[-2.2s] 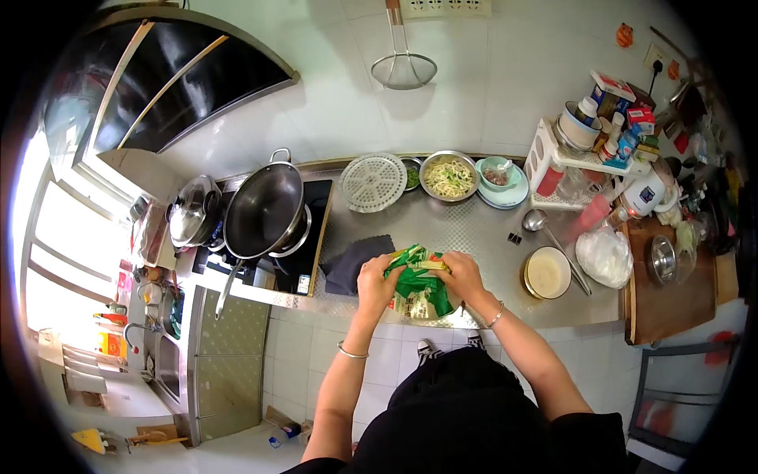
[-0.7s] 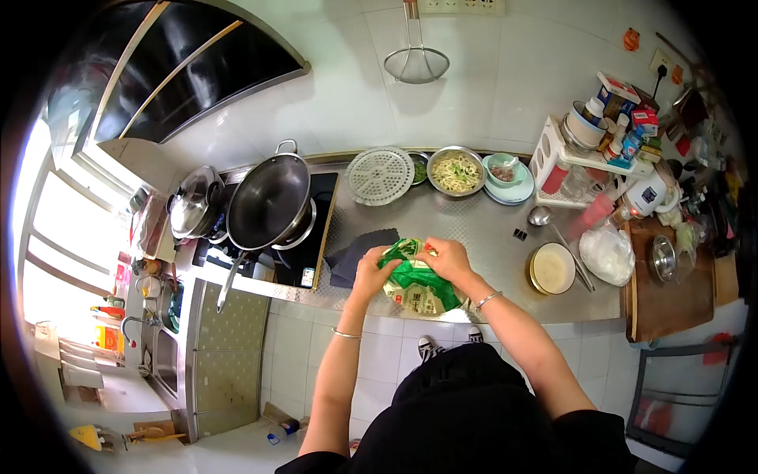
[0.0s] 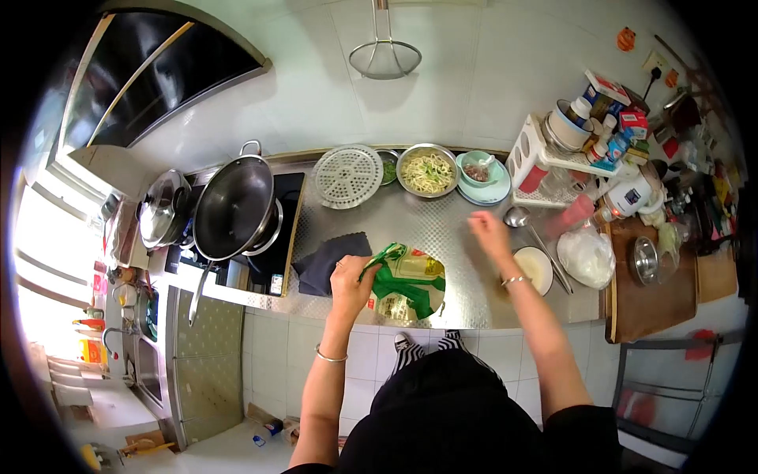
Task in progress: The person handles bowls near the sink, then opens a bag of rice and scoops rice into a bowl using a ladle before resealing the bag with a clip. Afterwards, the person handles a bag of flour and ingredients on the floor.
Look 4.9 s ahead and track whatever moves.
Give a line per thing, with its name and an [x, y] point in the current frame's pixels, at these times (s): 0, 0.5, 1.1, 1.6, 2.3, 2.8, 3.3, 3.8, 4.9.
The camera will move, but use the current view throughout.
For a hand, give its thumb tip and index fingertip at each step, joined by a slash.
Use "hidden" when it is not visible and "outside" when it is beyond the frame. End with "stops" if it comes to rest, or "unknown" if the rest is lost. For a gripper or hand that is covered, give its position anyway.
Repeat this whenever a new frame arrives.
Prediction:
green and yellow rice bag: [406, 284] [406, 280] [395, 285] [392, 296] [389, 296] [383, 307] [381, 308] [388, 304] [386, 281]
black binder clip: [492, 239] [489, 237] [377, 235] [338, 274] [325, 276] [325, 299] [340, 286] [350, 281] [373, 242]
left hand: [375, 265]/[373, 261] [375, 266]/[372, 260] [373, 263]/[366, 257] [371, 265]/[364, 259] [370, 268]/[362, 263] [371, 269]/[364, 263] [363, 278]/[355, 268] [366, 274]/[359, 272] [370, 268]/[358, 267]
right hand: [471, 223]/[474, 217] [495, 235]/[499, 232] [414, 222]/[420, 217] [374, 255]/[375, 248] [367, 259]/[346, 245] [361, 267]/[349, 263] [367, 269]/[351, 252] [374, 273]/[368, 252] [395, 272]/[398, 261]

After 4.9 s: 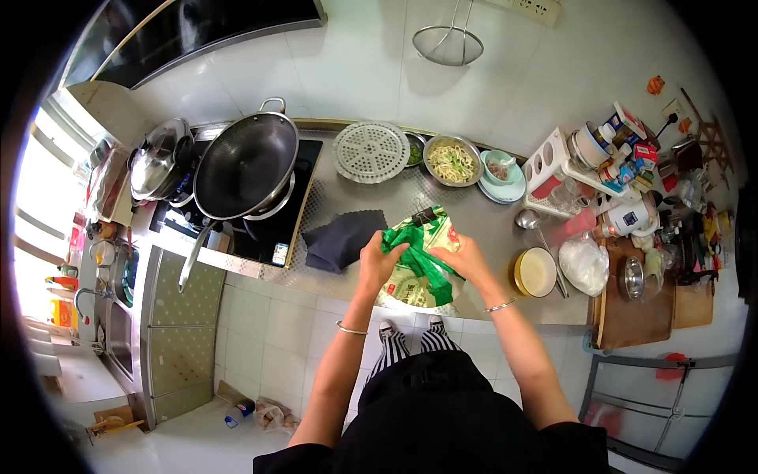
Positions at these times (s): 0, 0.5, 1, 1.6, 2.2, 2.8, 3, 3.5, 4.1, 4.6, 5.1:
green and yellow rice bag: [420, 261] [423, 289] [438, 358] [485, 431] [534, 433] [539, 424] [531, 427] [503, 424] [487, 446] stops
black binder clip: [424, 217] [417, 255] [419, 362] [479, 452] [536, 450] [541, 437] [535, 435] [503, 434] hidden hidden hidden
left hand: [406, 245]/[392, 242] [409, 288]/[401, 291] [430, 388]/[424, 391] [491, 463]/[485, 466] [548, 452]/[545, 455] [551, 440]/[548, 442] [543, 440]/[539, 444] [512, 437]/[506, 440] [492, 457]/[487, 459] [488, 464]/[482, 467] [500, 459]/[493, 463]
right hand: [433, 252]/[434, 241] [440, 272]/[439, 267] [445, 358]/[441, 355] [495, 443]/[493, 441] [545, 440]/[544, 440] [548, 427]/[547, 426] [540, 428]/[540, 428] [510, 429]/[510, 427] [488, 452]/[486, 449] [484, 457]/[482, 456] [515, 439]/[508, 438]

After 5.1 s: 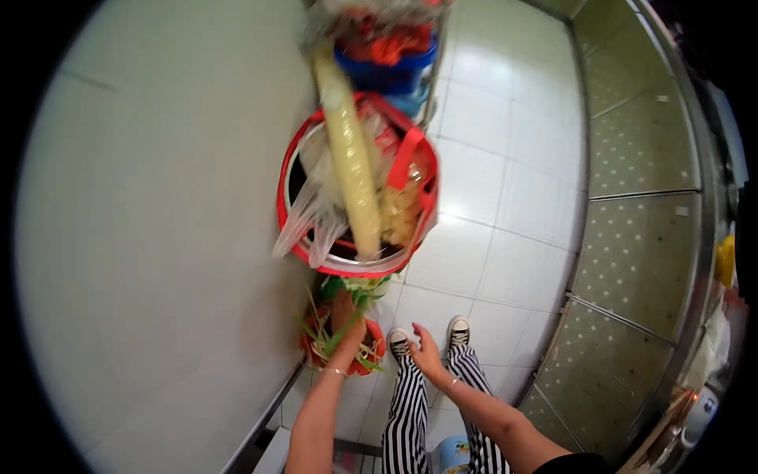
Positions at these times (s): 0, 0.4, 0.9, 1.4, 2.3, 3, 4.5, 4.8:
white plastic bag of flour: [712, 346] [712, 346] [712, 346] [712, 346] [710, 339] [704, 337] [507, 432] [482, 386]
left hand: [358, 308]/[350, 292] [446, 361]/[464, 345] [653, 450]/[657, 423] unknown
right hand: [410, 341]/[415, 324] [525, 348]/[505, 329] [668, 450]/[658, 429] unknown

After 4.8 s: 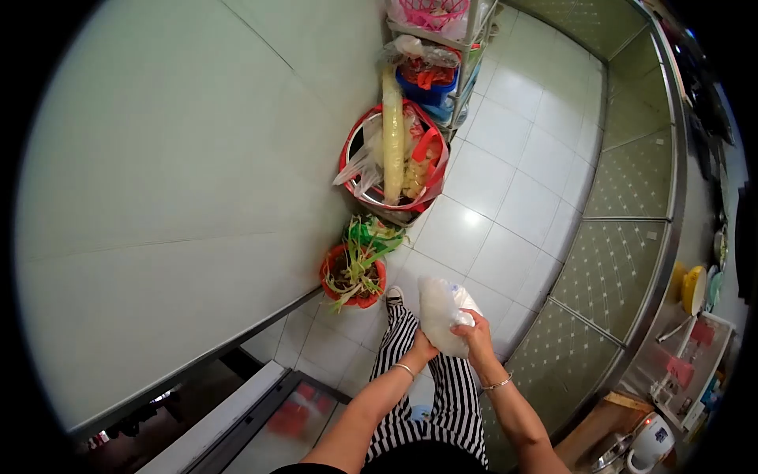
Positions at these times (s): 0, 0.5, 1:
white plastic bag of flour: [447, 315] [415, 267] [366, 238]
left hand: [429, 314]/[444, 310] [399, 269]/[408, 264] [353, 238]/[360, 235]
right hand: [455, 331]/[455, 312] [401, 267]/[404, 258] [354, 234]/[359, 225]

